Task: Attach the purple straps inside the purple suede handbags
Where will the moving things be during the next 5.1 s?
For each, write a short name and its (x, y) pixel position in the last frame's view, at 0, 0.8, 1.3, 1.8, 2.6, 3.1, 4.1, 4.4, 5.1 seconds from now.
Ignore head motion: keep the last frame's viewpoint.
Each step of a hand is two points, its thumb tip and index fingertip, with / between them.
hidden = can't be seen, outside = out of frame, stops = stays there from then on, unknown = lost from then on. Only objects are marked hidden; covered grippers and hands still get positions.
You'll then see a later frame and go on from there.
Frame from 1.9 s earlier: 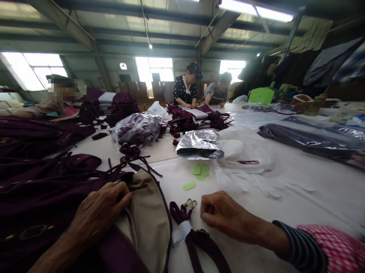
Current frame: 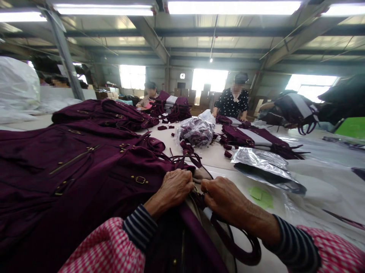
bundled purple strap with metal clasps: (220, 224) (219, 225) (220, 226) (219, 226) (217, 224) (214, 223) (213, 226) (210, 222) (213, 224)
purple suede handbag with beige lining: (174, 243) (173, 245) (174, 245) (175, 246) (167, 236) (164, 241) (162, 250) (166, 240) (164, 240)
left hand: (191, 182)/(189, 185) (191, 181)/(189, 185) (191, 181)/(189, 184) (192, 183)/(190, 186) (186, 187)/(188, 188) (187, 187)/(189, 183) (186, 188)/(186, 188) (184, 188)/(188, 189) (186, 191)/(187, 190)
right hand: (209, 195)/(207, 197) (207, 194)/(208, 198) (208, 194)/(209, 198) (206, 194)/(204, 197) (202, 194)/(195, 192) (201, 194)/(194, 189) (201, 194)/(193, 197) (201, 196)/(194, 199) (201, 195)/(194, 193)

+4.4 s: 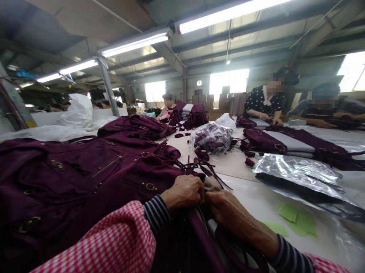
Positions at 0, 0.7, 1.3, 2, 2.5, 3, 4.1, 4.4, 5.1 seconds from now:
bundled purple strap with metal clasps: (224, 239) (226, 241) (233, 242) (225, 233) (226, 235) (227, 236) (230, 242) (242, 255) hidden
purple suede handbag with beige lining: (177, 249) (175, 248) (181, 238) (178, 231) (179, 234) (181, 240) (180, 244) outside outside
left hand: (196, 197)/(201, 198) (198, 201)/(199, 199) (207, 188)/(204, 190) (205, 189)/(203, 190) (203, 187)/(204, 191) (202, 192)/(204, 195) (203, 190)/(204, 194) (205, 237)/(224, 247) (210, 212)/(212, 224)
right hand: (214, 207)/(207, 210) (214, 206)/(206, 204) (219, 201)/(212, 202) (205, 186)/(208, 190) (206, 183)/(208, 189) (203, 188)/(207, 197) (204, 189)/(208, 195) (225, 238)/(226, 225) unknown

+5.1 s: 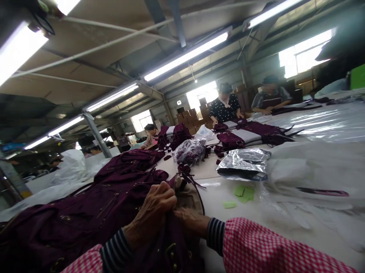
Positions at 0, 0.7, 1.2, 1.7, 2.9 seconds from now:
purple suede handbag with beige lining: (160, 252) (178, 222) (188, 205) (189, 207) (183, 244)
left hand: (174, 207)/(174, 213) (185, 186)/(185, 191) (192, 172)/(191, 173) (189, 167)/(188, 170) (190, 180)/(189, 172)

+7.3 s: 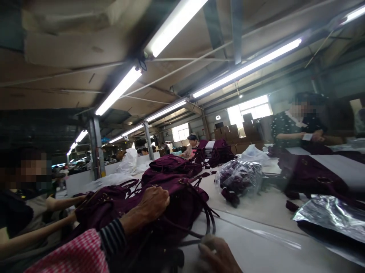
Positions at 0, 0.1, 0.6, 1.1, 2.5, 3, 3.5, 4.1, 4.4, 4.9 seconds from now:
purple suede handbag with beige lining: (157, 224) (151, 227) (172, 272) outside hidden (181, 234) (186, 244) (188, 247) (189, 242) (186, 252)
left hand: (168, 199)/(165, 204) (177, 207)/(173, 214) outside outside unknown
right hand: (196, 245)/(202, 250) (203, 233)/(207, 244) outside (246, 252)/(246, 249) outside (285, 248)/(280, 251) outside outside/(289, 264) (269, 247)/(266, 244) outside

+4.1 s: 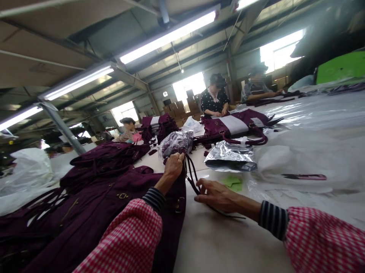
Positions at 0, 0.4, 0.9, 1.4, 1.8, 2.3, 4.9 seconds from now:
purple suede handbag with beige lining: (117, 227) (117, 223) (113, 234) (113, 225) (116, 214) (122, 221) (115, 254)
left hand: (186, 156)/(183, 161) (187, 166)/(185, 168) (172, 162)/(172, 164) (181, 164)/(179, 169) (181, 153)/(179, 168) (175, 160)/(172, 165) (177, 271)/(174, 270)
right hand: (197, 196)/(197, 190) (187, 187)/(185, 186) (193, 221)/(189, 227) (187, 251)/(191, 263) (183, 162)/(179, 159) (190, 188)/(190, 192) (195, 251)/(195, 255)

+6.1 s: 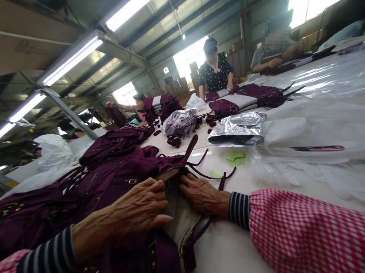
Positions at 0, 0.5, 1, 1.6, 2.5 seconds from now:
purple suede handbag with beige lining: (134, 216) (127, 217) (127, 212) (126, 211) (125, 209)
left hand: (169, 220)/(160, 220) (164, 210)/(165, 218) (163, 209)/(165, 218) (164, 207)/(164, 215) (173, 180)/(170, 194)
right hand: (186, 196)/(182, 193) (185, 186)/(180, 182) (183, 187)/(180, 187) (178, 183)/(173, 183) (181, 190)/(183, 194)

